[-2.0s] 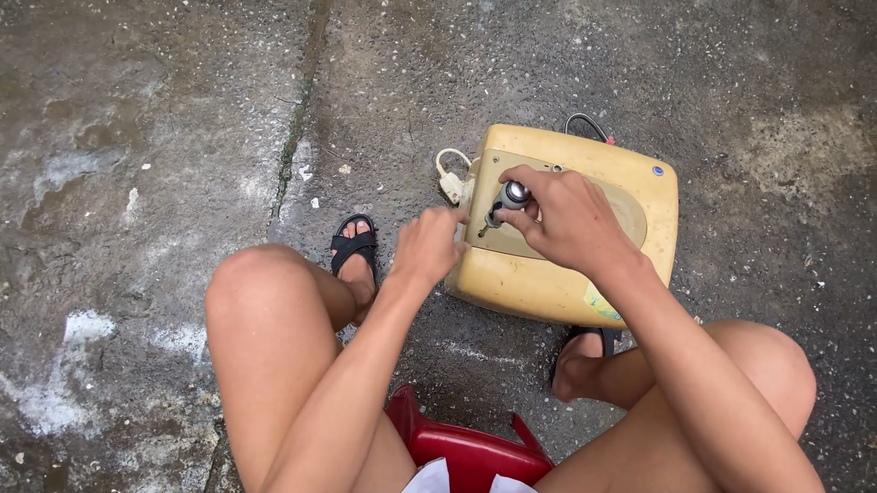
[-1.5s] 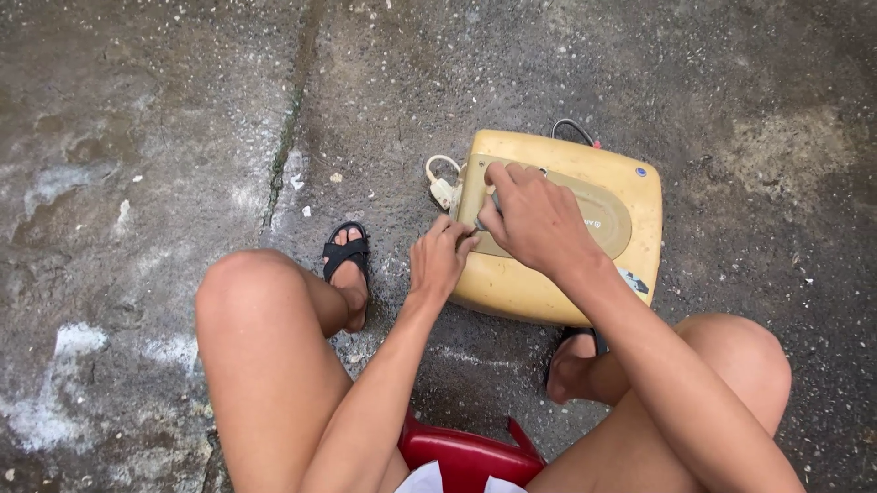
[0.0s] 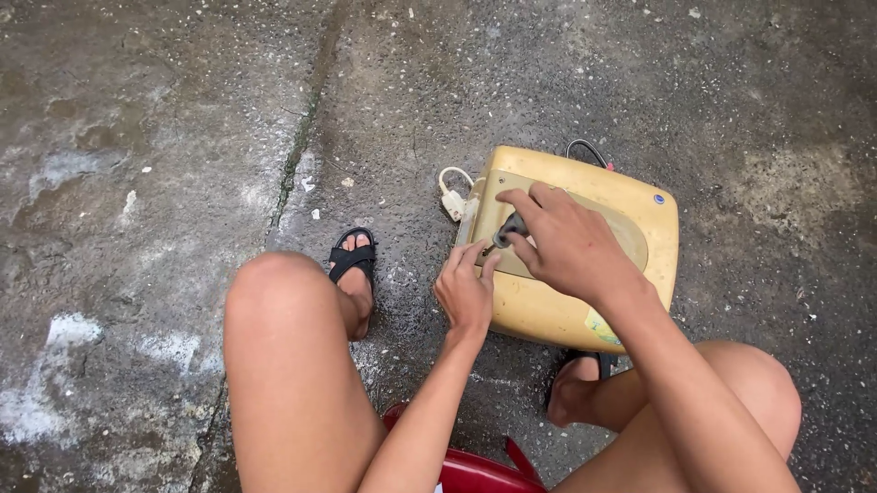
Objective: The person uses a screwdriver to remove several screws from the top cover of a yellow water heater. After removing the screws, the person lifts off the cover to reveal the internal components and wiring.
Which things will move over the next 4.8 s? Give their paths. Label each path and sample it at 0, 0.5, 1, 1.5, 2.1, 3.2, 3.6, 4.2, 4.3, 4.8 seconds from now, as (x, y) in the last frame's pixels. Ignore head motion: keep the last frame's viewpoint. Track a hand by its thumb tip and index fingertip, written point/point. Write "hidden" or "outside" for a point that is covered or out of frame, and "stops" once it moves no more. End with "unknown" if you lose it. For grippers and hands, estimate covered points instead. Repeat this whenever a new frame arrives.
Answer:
right hand: (514, 236)/(508, 202) (505, 210)/(537, 195) (501, 207)/(506, 183) (512, 214)/(525, 194) (507, 242)/(506, 210) (504, 226)/(521, 200) (496, 217)/(499, 195) (504, 211)/(529, 214) (504, 218)/(514, 210) (484, 214)/(503, 186)

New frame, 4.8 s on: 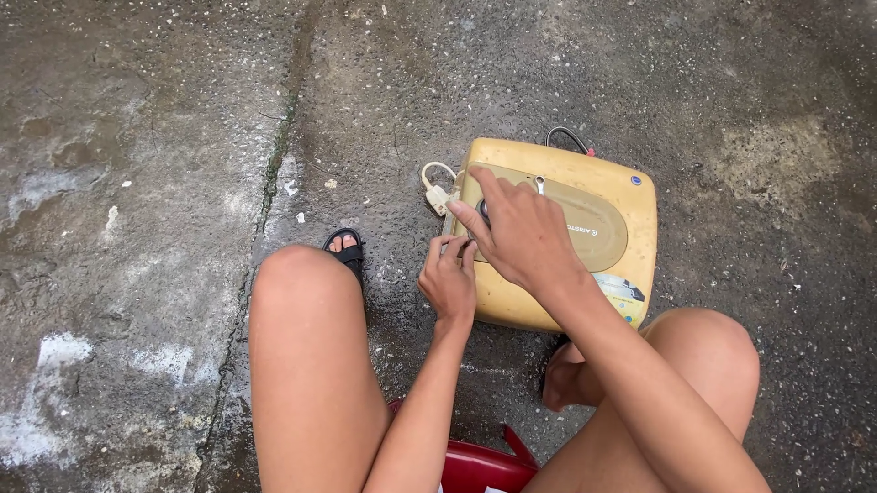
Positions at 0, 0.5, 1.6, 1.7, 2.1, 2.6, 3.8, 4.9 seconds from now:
right hand: (456, 204)/(475, 176) (468, 211)/(468, 175) (464, 203)/(481, 182) (472, 210)/(479, 176) (488, 229)/(487, 191) (483, 205)/(490, 190) (457, 213)/(477, 168) (459, 202)/(480, 182)

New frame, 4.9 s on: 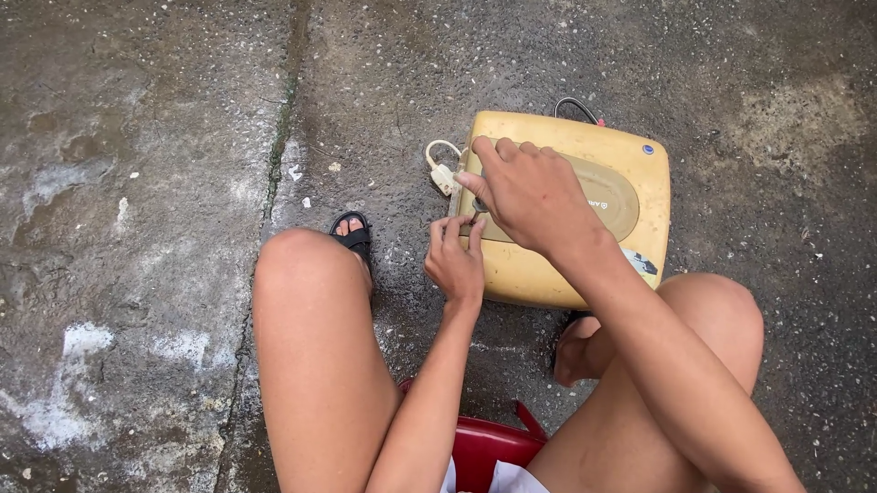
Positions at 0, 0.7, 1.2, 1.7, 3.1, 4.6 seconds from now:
gray and black screwdriver: (481, 203) (485, 188) (479, 182) (488, 191) (495, 194) (497, 199)
left hand: (485, 225)/(471, 222) (486, 215)/(480, 189) (491, 226)/(471, 202) (479, 233)/(468, 211) stops
right hand: (462, 178)/(484, 157) (487, 201)/(472, 174) (470, 191)/(480, 163) (477, 177)/(491, 166) (472, 170)/(505, 159) (481, 169)/(515, 156)

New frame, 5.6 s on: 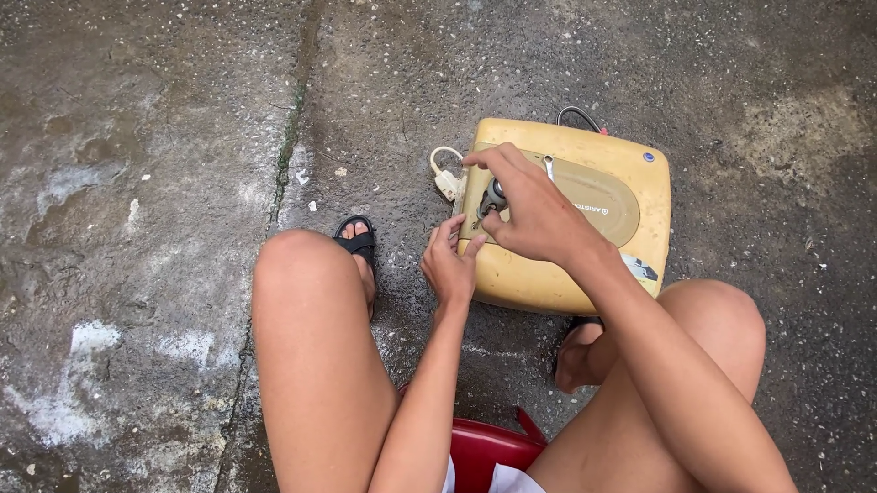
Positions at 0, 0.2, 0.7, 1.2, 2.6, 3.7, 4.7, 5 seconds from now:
right hand: (490, 216)/(465, 162) (472, 192)/(479, 170) (500, 221)/(480, 162) (490, 201)/(488, 160) (488, 196)/(502, 177) (486, 190)/(498, 173) (491, 197)/(504, 158) (497, 221)/(485, 171)

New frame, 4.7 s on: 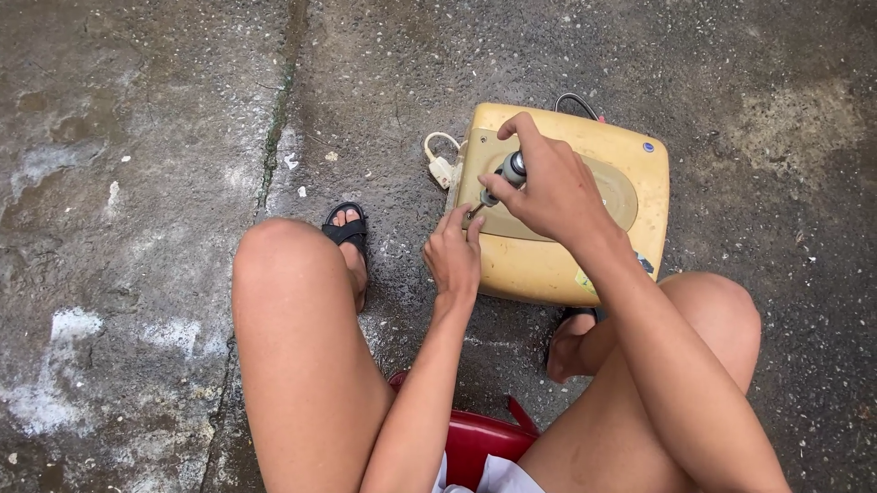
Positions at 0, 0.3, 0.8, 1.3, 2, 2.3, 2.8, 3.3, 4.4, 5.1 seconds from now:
gray and black screwdriver: (500, 182) (492, 190) (500, 183) (506, 202) (509, 201) (511, 194) (507, 196) (505, 196) (517, 186) (580, 189)
left hand: (481, 220)/(472, 208) (482, 222)/(472, 209) (482, 223)/(471, 209) (482, 222)/(470, 209) (483, 223)/(470, 209) (481, 219)/(476, 212) (481, 218)/(478, 212) (481, 217)/(478, 211) (490, 213)/(484, 208) (523, 200)/(516, 188)
right hand: (490, 184)/(505, 143) (497, 210)/(485, 157) (490, 177)/(498, 159) (508, 220)/(484, 147) (515, 218)/(501, 169) (510, 199)/(511, 157) (503, 202)/(502, 160) (503, 200)/(498, 158) (511, 192)/(517, 147) (575, 206)/(584, 182)

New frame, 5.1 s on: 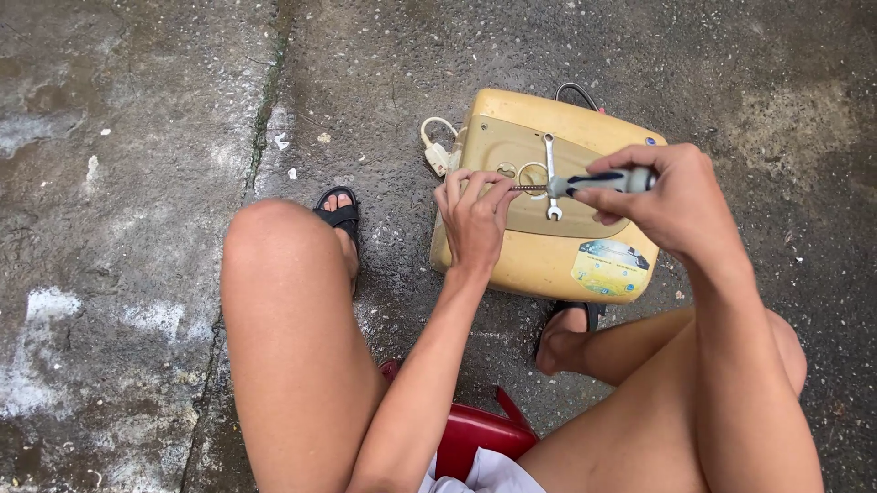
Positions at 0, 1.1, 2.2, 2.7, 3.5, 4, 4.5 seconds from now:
gray and black screwdriver: (582, 183) (549, 229) (556, 235) (562, 153) (529, 119) (517, 107) (506, 96)
left hand: (521, 192)/(515, 179) (496, 197)/(502, 200) (481, 183)/(497, 197) (461, 76)/(477, 68) (456, 95)/(461, 102) (446, 113)/(453, 113) (479, 132)/(486, 118)
right hand: (576, 201)/(586, 176) (552, 231)/(544, 222) (559, 240)/(552, 229) (568, 162)/(555, 160) (531, 116)/(524, 129) (489, 124)/(496, 107) (498, 109)/(521, 106)

